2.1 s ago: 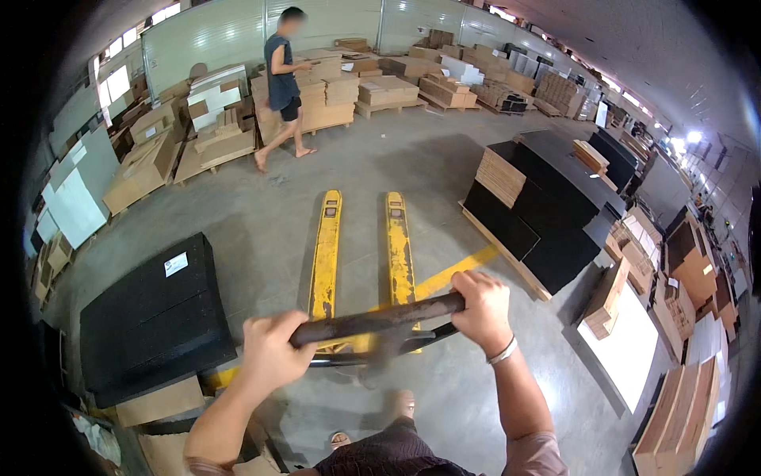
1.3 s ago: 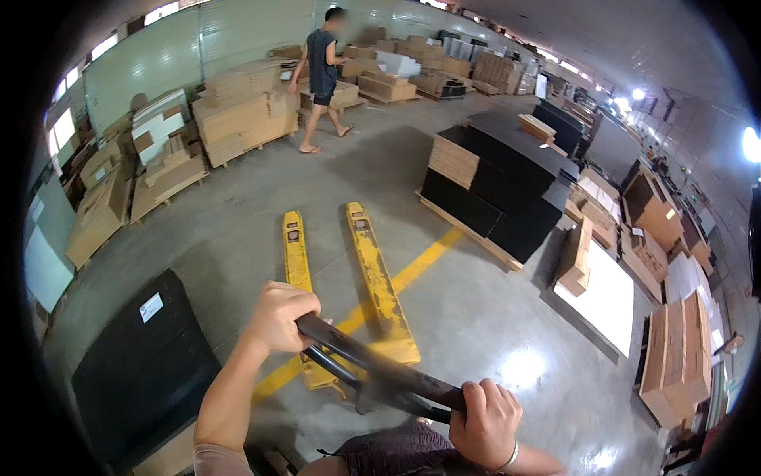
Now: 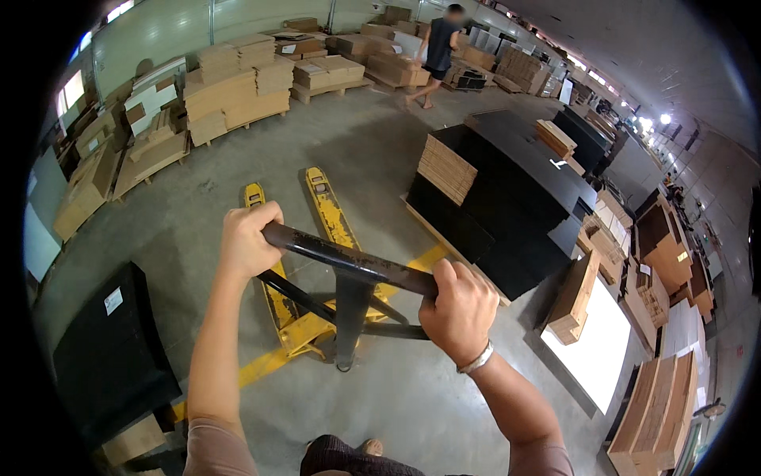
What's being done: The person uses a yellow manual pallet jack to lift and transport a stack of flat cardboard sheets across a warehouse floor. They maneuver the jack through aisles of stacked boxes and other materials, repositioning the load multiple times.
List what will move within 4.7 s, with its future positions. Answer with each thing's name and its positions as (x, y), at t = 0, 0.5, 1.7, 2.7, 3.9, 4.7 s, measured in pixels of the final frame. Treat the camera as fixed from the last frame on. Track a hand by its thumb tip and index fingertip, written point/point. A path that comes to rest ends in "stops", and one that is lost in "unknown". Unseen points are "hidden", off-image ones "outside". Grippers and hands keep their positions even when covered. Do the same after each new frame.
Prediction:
yellow manual pallet jack: (323, 303) (338, 167) (323, 76) (278, 60) (261, 47) (255, 47)
left hand: (282, 233)/(272, 228) (320, 142)/(314, 139) (283, 63)/(280, 60) (248, 49)/(245, 47) (247, 57)/(243, 56) (236, 42)/(234, 42)
right hand: (441, 293)/(443, 285) (433, 161)/(436, 152) (336, 56)/(336, 55) (282, 41)/(282, 40) (276, 51)/(276, 50) (265, 35)/(265, 34)

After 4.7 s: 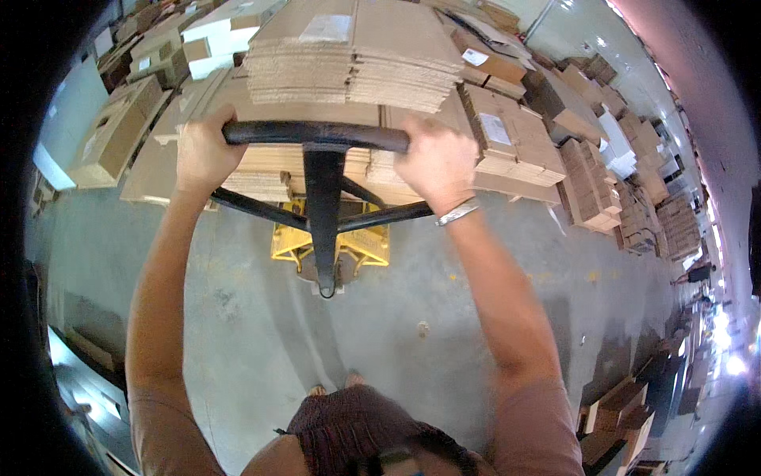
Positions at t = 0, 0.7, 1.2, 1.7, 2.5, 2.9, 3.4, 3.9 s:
yellow manual pallet jack: (327, 232) (327, 224) (338, 189) (312, 170) (324, 174) (323, 180) (344, 185) (336, 191)
left hand: (243, 128)/(232, 125) (246, 101)/(239, 95) (247, 93)/(237, 90) (246, 92)/(243, 83) (514, 284)/(506, 198) (621, 355)/(668, 299) (288, 198)/(302, 123) (269, 101)/(252, 92)
right hand: (409, 143)/(411, 137) (395, 106)/(395, 103) (395, 103)/(395, 94) (384, 90)/(386, 85) (409, 101)/(411, 95) (386, 91)/(388, 85) (383, 92)/(383, 87) (370, 96)/(371, 89)

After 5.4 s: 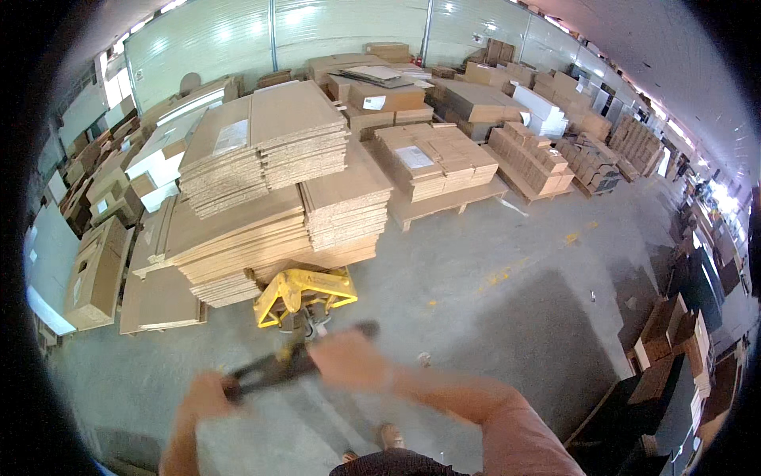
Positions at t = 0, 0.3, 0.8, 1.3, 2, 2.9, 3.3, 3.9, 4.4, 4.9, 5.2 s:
yellow manual pallet jack: (303, 303) (295, 316) (288, 322) (277, 330) (283, 329) (282, 336) (272, 352) (281, 346) (288, 352) (279, 352) (274, 343)
left hand: (249, 411)/(236, 398) outside/(296, 470) outside outside outside outside (315, 470)/(305, 461) (311, 466)/(302, 458) (303, 465)/(294, 456) (313, 472)/(304, 462) outside
right hand: (325, 363)/(327, 357) (375, 439)/(376, 434) (386, 453)/(386, 451) (391, 456)/(394, 454) (404, 471)/(405, 466) (395, 461)/(394, 452) (380, 432)/(379, 426) (384, 437)/(384, 429) (365, 423)/(366, 419) (379, 437)/(379, 433) (399, 461)/(401, 457)

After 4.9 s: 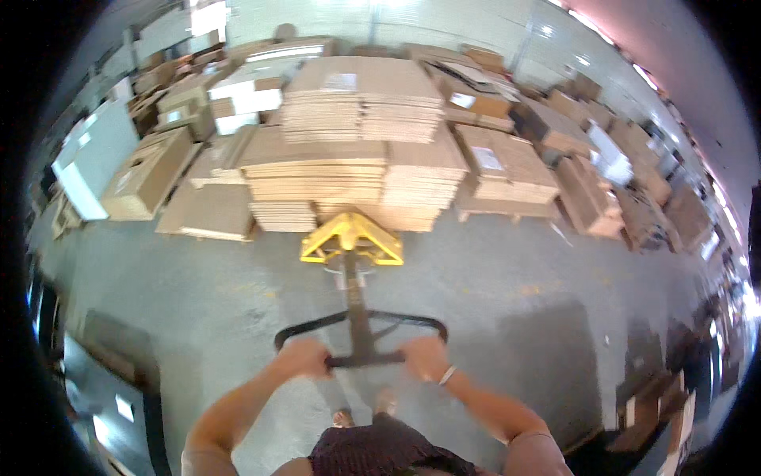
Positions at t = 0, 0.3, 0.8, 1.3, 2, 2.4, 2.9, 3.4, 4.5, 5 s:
yellow manual pallet jack: (350, 252) (341, 250) (335, 252) (330, 258) (331, 254) (325, 257) (323, 263) (325, 267) (346, 251) (354, 247)
left hand: (328, 377)/(322, 366) (340, 410)/(335, 403) (332, 386)/(328, 378) (332, 355)/(326, 343) (338, 391)/(334, 377) (331, 366)/(331, 351) (332, 385)/(331, 377) (333, 384)/(327, 373) (337, 394)/(327, 388) (338, 411)/(329, 399)
right hand: (405, 360)/(405, 357) (409, 397)/(411, 393) (414, 378)/(413, 374) (411, 340)/(408, 334) (411, 380)/(411, 375) (413, 346)/(411, 340) (412, 370)/(409, 364) (408, 369)/(408, 365) (399, 380)/(402, 374) (389, 395)/(392, 390)

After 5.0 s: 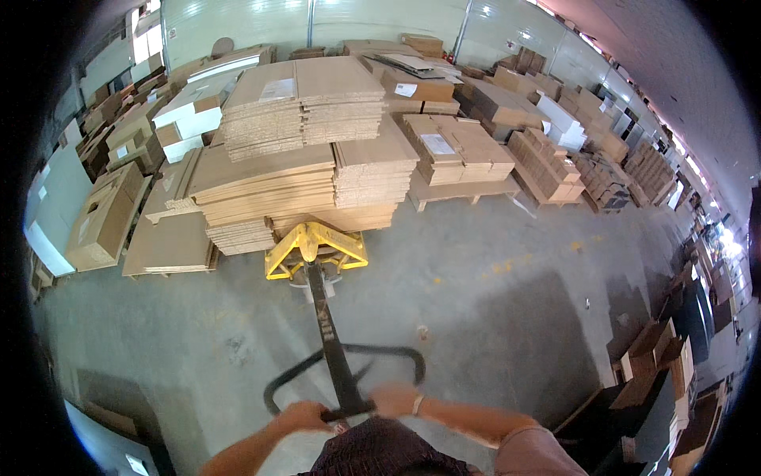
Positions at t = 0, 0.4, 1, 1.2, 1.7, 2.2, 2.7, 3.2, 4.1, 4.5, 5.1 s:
yellow manual pallet jack: (313, 263) (313, 266) (313, 270) (309, 271) (312, 273) (311, 282) (306, 278) (296, 283) (314, 292) (283, 300) (270, 303)
left hand: (333, 432)/(322, 421) (345, 447)/(337, 438) (337, 437)/(331, 429) (322, 412)/(316, 403) (339, 441)/(334, 434) (326, 420)/(319, 411) (326, 419)/(322, 409) (325, 413)/(318, 405) (327, 410)/(315, 404) (290, 453)/(273, 448) outside
right hand: (380, 407)/(382, 400) (388, 427)/(388, 423) (382, 417)/(383, 412) (376, 390)/(377, 383) (384, 421)/(382, 416) (377, 401)/(380, 394) (382, 397)/(383, 392) (383, 393)/(383, 387) (375, 391)/(376, 384) (363, 383)/(365, 363) unknown

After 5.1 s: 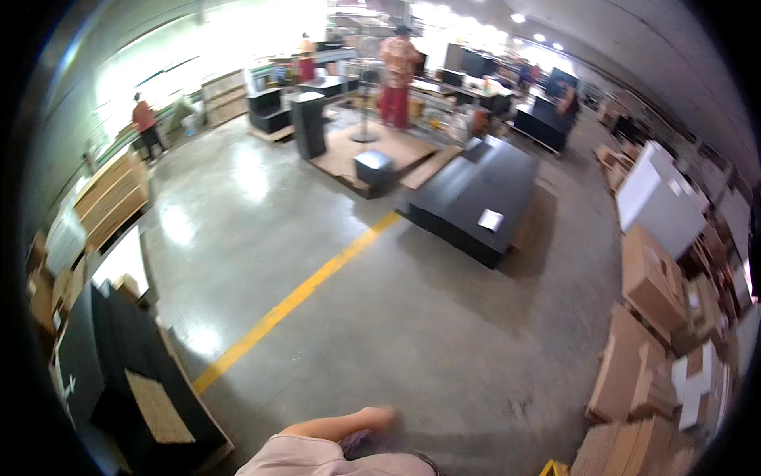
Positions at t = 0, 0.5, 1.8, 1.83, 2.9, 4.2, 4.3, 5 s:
stack of flat cardboard sheets: (630, 450) (630, 450) hidden hidden hidden outside outside outside
left hand: (390, 425)/(391, 423) outside outside outside outside/(500, 473) (468, 450)/(478, 448) (468, 448)/(478, 446) (458, 454)/(468, 450)

